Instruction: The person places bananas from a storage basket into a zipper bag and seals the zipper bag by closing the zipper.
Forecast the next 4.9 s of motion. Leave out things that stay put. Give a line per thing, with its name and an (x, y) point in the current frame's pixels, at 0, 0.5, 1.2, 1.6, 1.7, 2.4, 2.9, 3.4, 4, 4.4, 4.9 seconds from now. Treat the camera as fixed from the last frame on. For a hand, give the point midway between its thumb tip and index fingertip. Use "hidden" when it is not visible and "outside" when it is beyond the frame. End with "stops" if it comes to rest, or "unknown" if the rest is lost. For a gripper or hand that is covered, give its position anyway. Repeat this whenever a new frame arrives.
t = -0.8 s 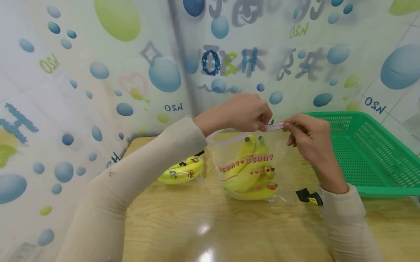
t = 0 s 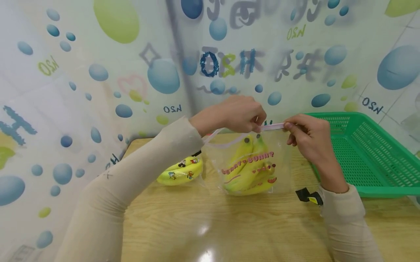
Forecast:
left hand: (255, 131) (247, 132) (243, 133) (238, 133) (235, 133) (225, 134) (221, 134) (216, 135) (211, 134) (212, 134) (219, 143)
right hand: (280, 125) (285, 125) (287, 125) (290, 123) (290, 123) (293, 122) (295, 122) (296, 122) (296, 122) (292, 125) (288, 130)

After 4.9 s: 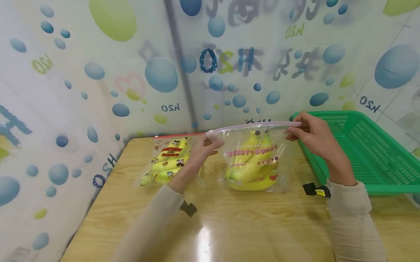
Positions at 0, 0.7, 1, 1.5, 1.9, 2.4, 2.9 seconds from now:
left hand: (217, 142) (233, 156) (231, 158) (231, 162) (229, 161) (222, 157) (217, 155)
right hand: (287, 129) (280, 131) (269, 152) (264, 147) (263, 143) (256, 152) (255, 152)

